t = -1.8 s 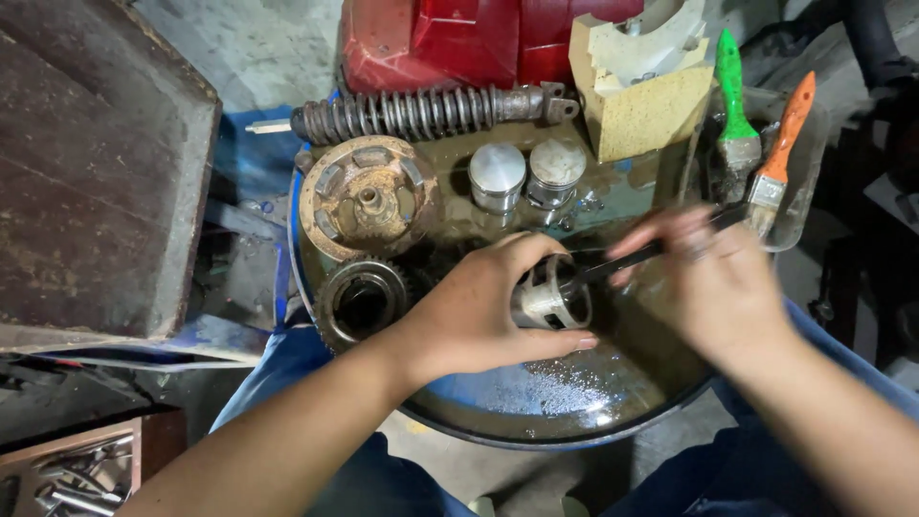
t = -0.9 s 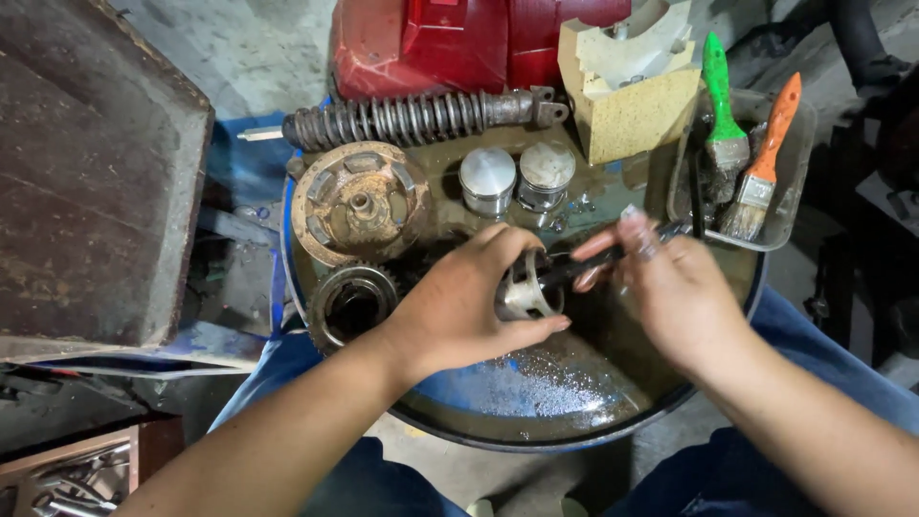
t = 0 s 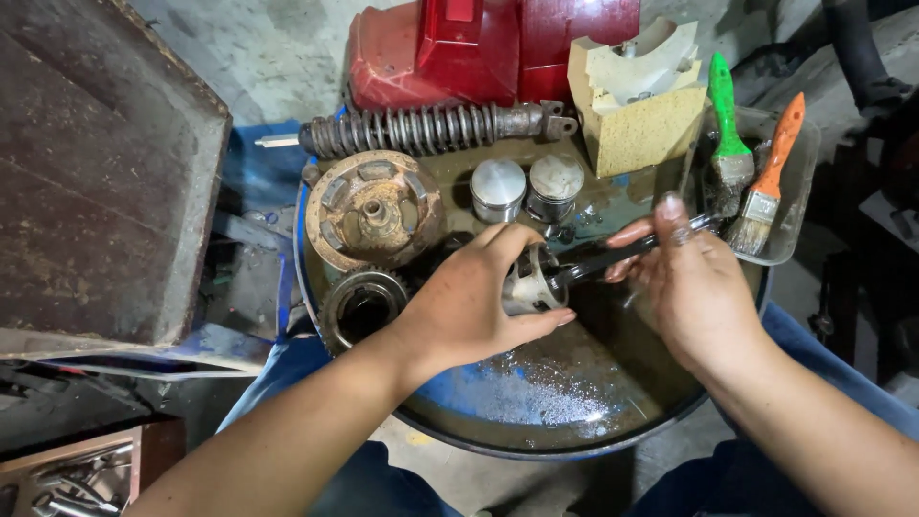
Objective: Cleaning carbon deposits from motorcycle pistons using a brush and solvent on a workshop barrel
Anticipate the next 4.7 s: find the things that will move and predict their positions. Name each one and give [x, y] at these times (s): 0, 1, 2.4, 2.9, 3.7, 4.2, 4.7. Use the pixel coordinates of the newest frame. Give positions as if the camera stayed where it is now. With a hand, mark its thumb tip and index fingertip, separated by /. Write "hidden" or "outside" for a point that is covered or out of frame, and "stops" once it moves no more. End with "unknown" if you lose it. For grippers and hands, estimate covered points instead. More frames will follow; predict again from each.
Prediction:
right hand: [670, 202]/[611, 245] [643, 224]/[584, 260] [644, 221]/[586, 257] [642, 218]/[585, 257] [665, 203]/[609, 241] [663, 207]/[601, 248] [647, 218]/[592, 253]

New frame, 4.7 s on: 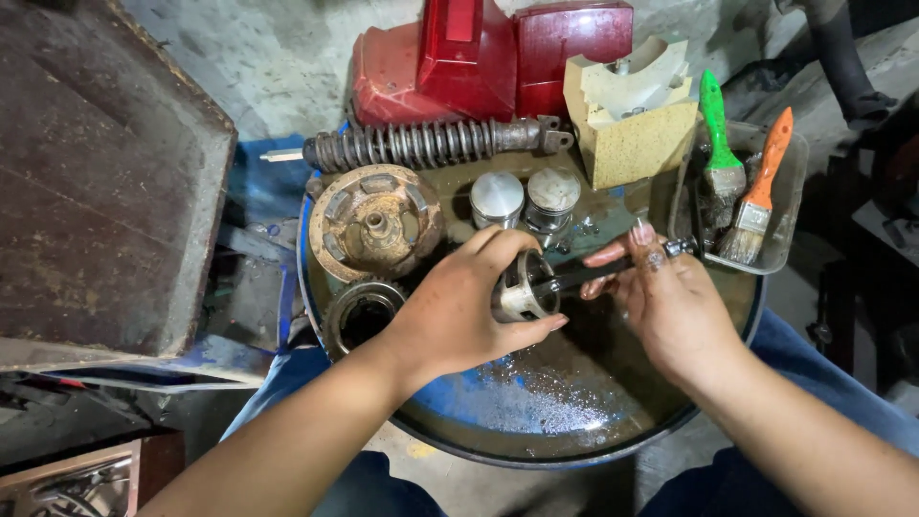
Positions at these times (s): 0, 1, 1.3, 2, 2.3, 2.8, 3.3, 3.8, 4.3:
metal piston: [524, 289] [528, 289] [528, 290] [525, 286] [526, 290] [536, 295] [535, 291] [537, 304] [539, 304]
black-handled brush: [615, 267] [624, 251] [633, 246] [626, 257] [616, 267] [655, 245] [640, 261] [618, 275] [631, 263]
left hand: [561, 325]/[539, 256] [565, 327]/[540, 256] [566, 328]/[540, 257] [565, 326]/[540, 256] [564, 332]/[541, 260] [579, 337]/[552, 261] [575, 332]/[552, 262] [574, 343]/[552, 272] [577, 346]/[555, 272]
right hand: [641, 228]/[588, 262] [652, 208]/[598, 249] [668, 198]/[614, 238] [666, 215]/[604, 254] [635, 243]/[601, 263] [703, 197]/[642, 236] [671, 226]/[617, 257] [627, 248]/[578, 277] [656, 232]/[617, 258]

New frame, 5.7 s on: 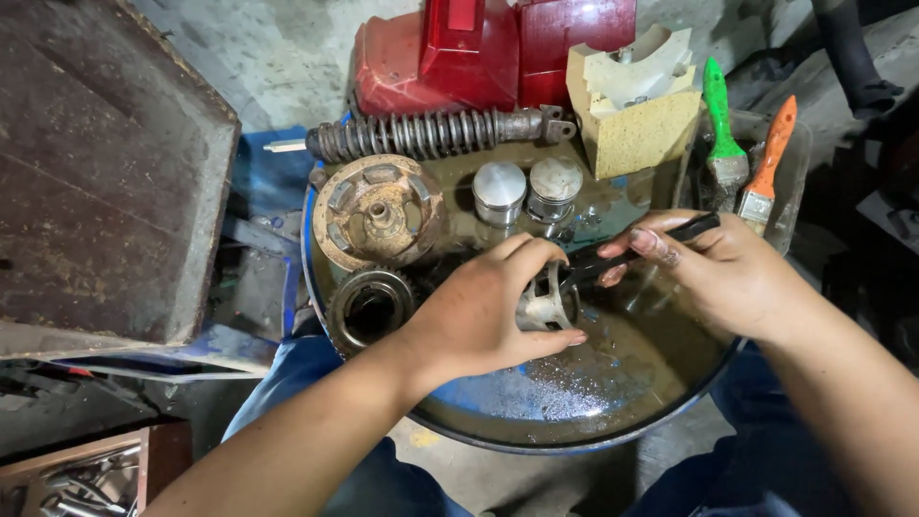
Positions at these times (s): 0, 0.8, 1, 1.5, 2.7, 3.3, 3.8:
black-handled brush: [635, 253] [646, 263] [613, 275] [573, 274] [586, 273] [595, 266] [583, 271]
left hand: [581, 344]/[563, 266] [574, 332]/[558, 258] [571, 331]/[555, 261] [565, 325]/[552, 257] [551, 329]/[558, 262] [543, 327]/[567, 246] [535, 323]/[555, 246]
right hand: [639, 240]/[604, 252] [656, 245]/[645, 278] [605, 277]/[619, 304] [581, 288]/[595, 279] [591, 285]/[593, 275] [594, 289]/[607, 275] [590, 282]/[601, 281]

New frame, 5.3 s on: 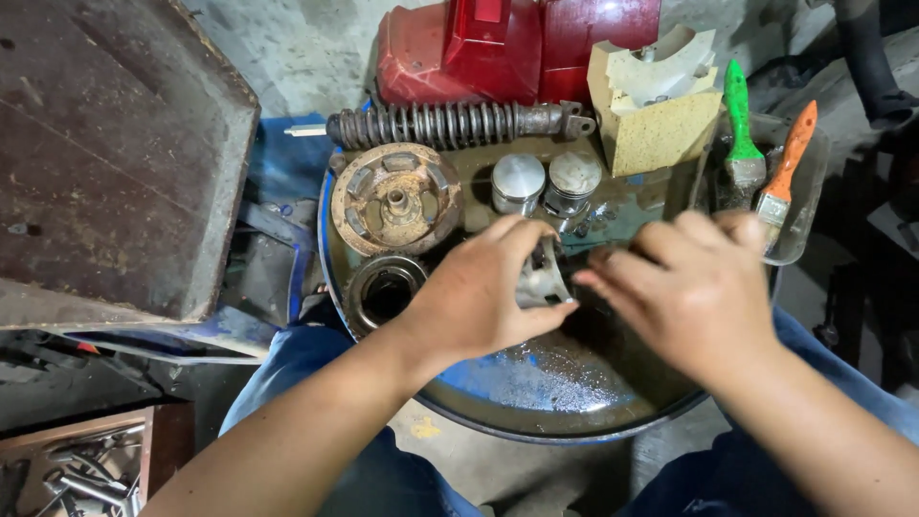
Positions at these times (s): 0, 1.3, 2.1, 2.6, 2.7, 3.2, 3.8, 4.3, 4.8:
metal piston: [541, 277] [540, 290] [547, 301] [547, 294] stops
black-handled brush: [577, 264] [576, 277] [615, 284] [592, 288] [594, 287] [589, 275] [588, 273] [579, 273] [617, 276]
left hand: [576, 313]/[556, 246] [577, 331]/[553, 280] [583, 350]/[579, 285] [582, 340]/[574, 281] [584, 338]/[571, 284] [583, 337]/[562, 289] [585, 326]/[565, 271] [577, 327]/[560, 271] [539, 323]/[549, 251]
right hand: [578, 268]/[611, 266] [577, 290]/[601, 276] [598, 284]/[617, 276] [591, 292]/[622, 283] [597, 290]/[634, 282] [591, 293]/[624, 277] [588, 289]/[628, 277] [580, 293]/[601, 275] [589, 283]/[592, 276]

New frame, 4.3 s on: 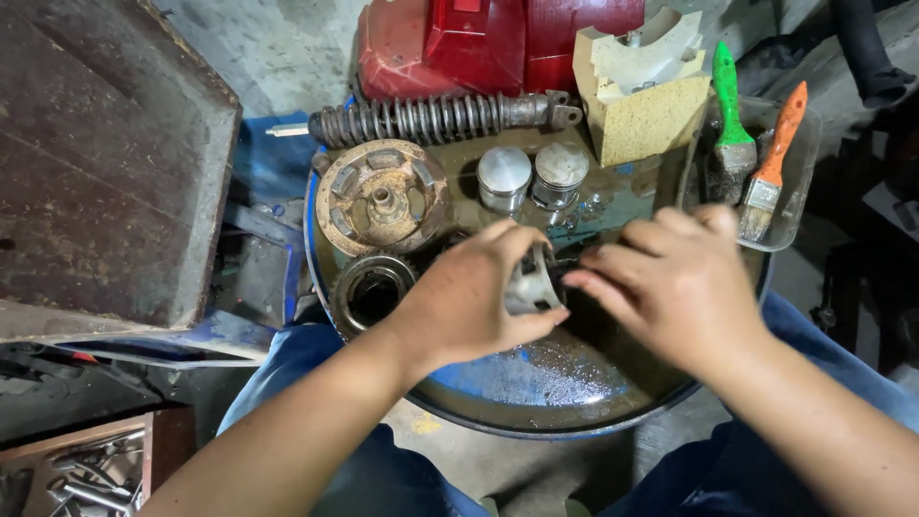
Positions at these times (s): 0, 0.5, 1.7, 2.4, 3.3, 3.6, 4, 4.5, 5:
metal piston: [531, 283] [535, 282] [544, 280] [538, 265] [549, 271] [545, 266] [547, 269] [543, 271] [552, 276]
black-handled brush: [567, 266] [606, 267] [620, 262] [618, 264] [613, 252] [617, 249] [607, 251] [617, 253] [612, 263]
left hand: [566, 321]/[548, 265] [530, 317]/[536, 245] [533, 316]/[556, 230] [529, 303]/[548, 218] [543, 310]/[557, 224] [538, 305]/[556, 219] [539, 308]/[556, 227] [534, 309]/[551, 222] [544, 314]/[562, 228]
right hand: [569, 287]/[590, 267] [579, 276]/[581, 268] [588, 277]/[593, 260] [608, 266]/[617, 252] [600, 270]/[609, 254] [604, 266]/[612, 251] [597, 270]/[595, 256] [602, 265]/[606, 254] [587, 274]/[601, 258]

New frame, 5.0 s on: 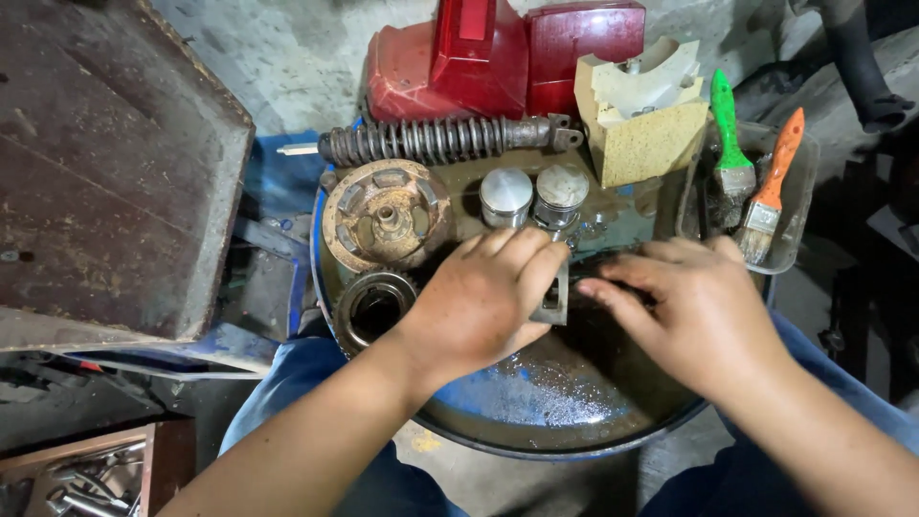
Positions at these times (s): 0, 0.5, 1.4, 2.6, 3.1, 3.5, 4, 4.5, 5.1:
metal piston: [551, 296] [550, 302] [523, 278] [524, 289] [516, 276] [521, 270] [519, 267] [535, 278] [538, 283]
black-handled brush: [610, 284] [605, 294] [588, 272] [564, 279] [576, 276] [582, 275] [593, 268] [573, 274] [580, 279]
left hand: [543, 334]/[561, 249] [545, 337]/[559, 260] [526, 312]/[540, 235] [531, 324]/[539, 252] [530, 311]/[535, 240] [539, 301]/[539, 235] [535, 303]/[536, 233] [541, 305]/[549, 243] [541, 315]/[547, 248]
right hand: [586, 295]/[600, 279] [580, 303]/[594, 292] [613, 284]/[599, 260] [595, 300]/[581, 274] [610, 284]/[580, 255] [597, 282]/[580, 253] [635, 268]/[592, 242] [598, 287]/[583, 273] [598, 294]/[588, 270]

